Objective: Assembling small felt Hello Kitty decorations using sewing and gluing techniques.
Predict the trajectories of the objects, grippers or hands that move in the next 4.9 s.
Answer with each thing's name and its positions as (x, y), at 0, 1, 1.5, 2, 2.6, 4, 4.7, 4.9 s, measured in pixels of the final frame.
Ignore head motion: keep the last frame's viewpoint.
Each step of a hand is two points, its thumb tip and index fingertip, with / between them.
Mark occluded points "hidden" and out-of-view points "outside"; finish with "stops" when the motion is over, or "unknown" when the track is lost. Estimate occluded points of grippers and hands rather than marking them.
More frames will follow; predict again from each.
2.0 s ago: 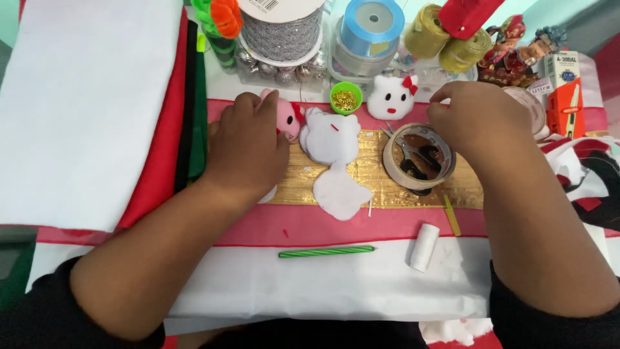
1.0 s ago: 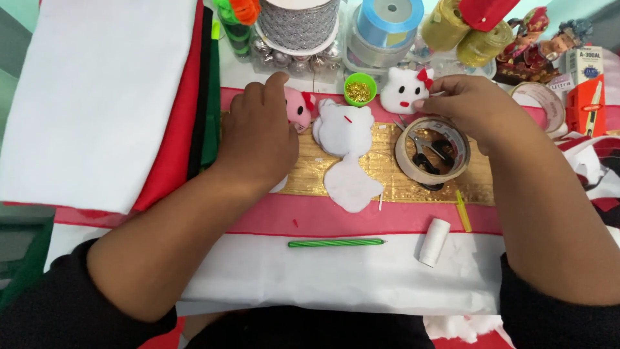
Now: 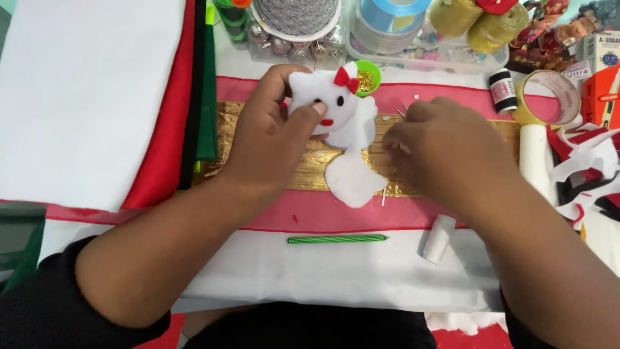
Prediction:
stuffed white felt kitty head with red bow: (323, 100) (340, 147) (339, 154) (346, 159) (323, 176) stops
needle with white thread: hidden hidden hidden (555, 45) (584, 68) (406, 169) (398, 156) (367, 173)
left hand: (322, 106)/(317, 83) (350, 148)/(361, 129) (343, 149)/(352, 115) (343, 150)/(356, 119) (369, 153)/(379, 111) (360, 130)/(379, 140) (369, 146)/(382, 192) (370, 144)/(386, 160)

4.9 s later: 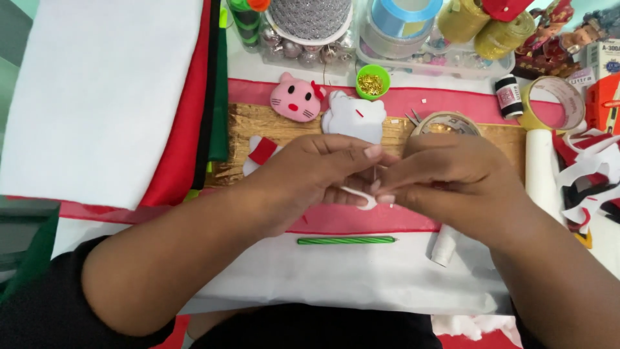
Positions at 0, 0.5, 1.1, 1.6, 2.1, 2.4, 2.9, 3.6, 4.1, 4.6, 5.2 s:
needle with white thread: (376, 174) (375, 163) (376, 175) (404, 134) (405, 142) (407, 135) (396, 133) (381, 139) (361, 125) (351, 124) (350, 132)
left hand: (379, 146)/(394, 163) (368, 141)/(380, 144) (370, 142)/(378, 148) (367, 136)/(380, 142) (380, 166)/(384, 173) (381, 165)/(378, 172) (366, 146)/(367, 156) (368, 145)/(366, 154) (355, 133)/(361, 135) (344, 127)/(346, 144) (343, 135)/(343, 146)
right hand: (391, 190)/(380, 185) (374, 215)/(364, 229) (381, 249)/(374, 263) (439, 113)/(433, 116) (432, 116)/(425, 122) (439, 106)/(435, 109) (422, 111)/(430, 113) (405, 132)/(386, 131) (383, 162)/(363, 125) (370, 174)/(357, 127) (376, 172)/(357, 137)

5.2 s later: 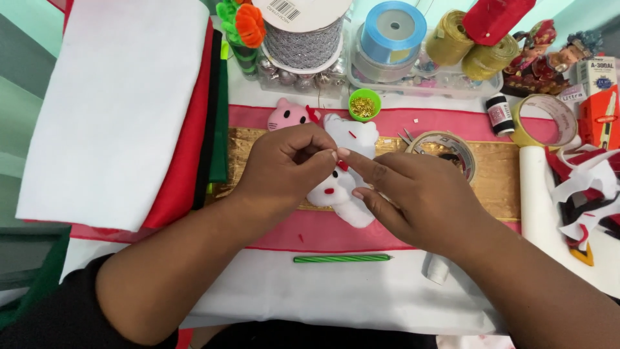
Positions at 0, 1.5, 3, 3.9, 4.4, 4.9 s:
needle with white thread: (338, 152) (353, 146) (370, 173) (369, 179) (379, 150) (358, 126)
left hand: (331, 154)/(332, 165) (340, 151)/(348, 140) (362, 169)/(362, 166) (364, 175)/(362, 185) (356, 163)/(350, 171) (317, 122)/(328, 128)
right hand: (365, 189)/(345, 156) (401, 161)/(361, 147) (371, 180)/(373, 164) (378, 175)/(382, 179) (440, 107)/(434, 107) (401, 134)/(420, 146)

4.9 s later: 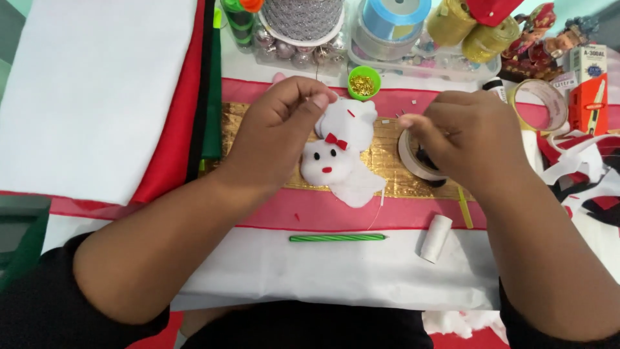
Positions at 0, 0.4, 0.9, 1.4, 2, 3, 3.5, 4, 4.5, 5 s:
stuffed white felt kitty head with red bow: (326, 162) (326, 162) (326, 162) (326, 162) (326, 162) (332, 144) (312, 109) (307, 105) (300, 92) (304, 95)
beige tape roll: (422, 155) (422, 155) (422, 155) (422, 155) (422, 155) (445, 147) (541, 72) (548, 97) (550, 102) (550, 102)
needle with white thread: (363, 109) (341, 123) (374, 147) (467, 108) (480, 87) hidden hidden hidden hidden hidden
left hand: (323, 102)/(333, 109) (325, 116)/(337, 113) (338, 150)/(351, 151) (323, 131)/(345, 131) (303, 109)/(328, 100) (348, 151)/(354, 113) (319, 90)/(314, 63) (311, 86)/(307, 60) (299, 71)/(281, 35) (304, 77)/(288, 46)
right hand: (405, 118)/(422, 131) (350, 190)/(353, 182) (394, 145)/(391, 147) (494, 90)/(496, 83) (501, 64)/(502, 67) (463, 123)/(454, 118) (588, 54)/(584, 71) (594, 101)/(583, 107) (406, 117)/(415, 103) (365, 145)/(372, 132)

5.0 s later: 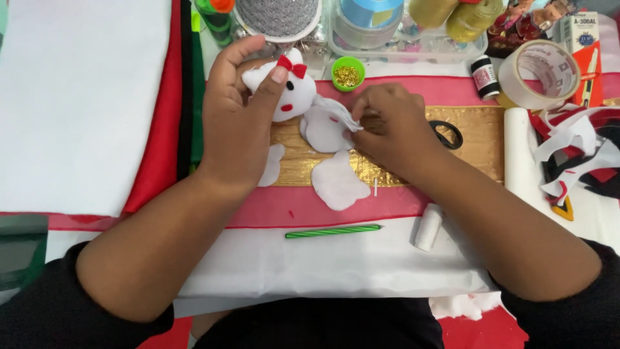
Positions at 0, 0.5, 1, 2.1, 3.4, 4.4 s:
stuffed white felt kitty head with red bow: (281, 89) (277, 82) (281, 77) (269, 55) (307, 102) (344, 167)
stack of white felt cutouts: (329, 124) (525, 24) (488, 34) (377, 105) stops
single white felt kitty cutout: (339, 181) (339, 181) (339, 181) (334, 175) (373, 191) (373, 191)
left hand: (280, 70)/(263, 41) (270, 61)/(256, 29) (287, 79)/(268, 36) (258, 68)/(239, 51) (292, 103)/(299, 83) (352, 141)/(352, 150)
right hand: (354, 134)/(359, 121) (538, 31)/(558, 27) (521, 28)/(537, 37) (345, 190)/(339, 173) (371, 146)/(361, 146) (362, 150)/(360, 134)

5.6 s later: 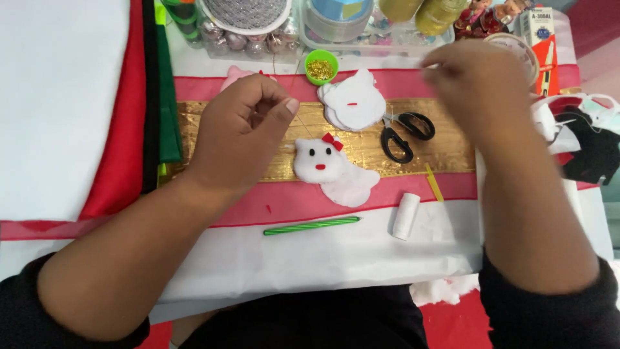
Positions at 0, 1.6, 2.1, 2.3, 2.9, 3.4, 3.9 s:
black-handled scissors: (397, 127) (397, 127) (397, 127) (397, 127) (397, 127) (415, 120) (425, 126)

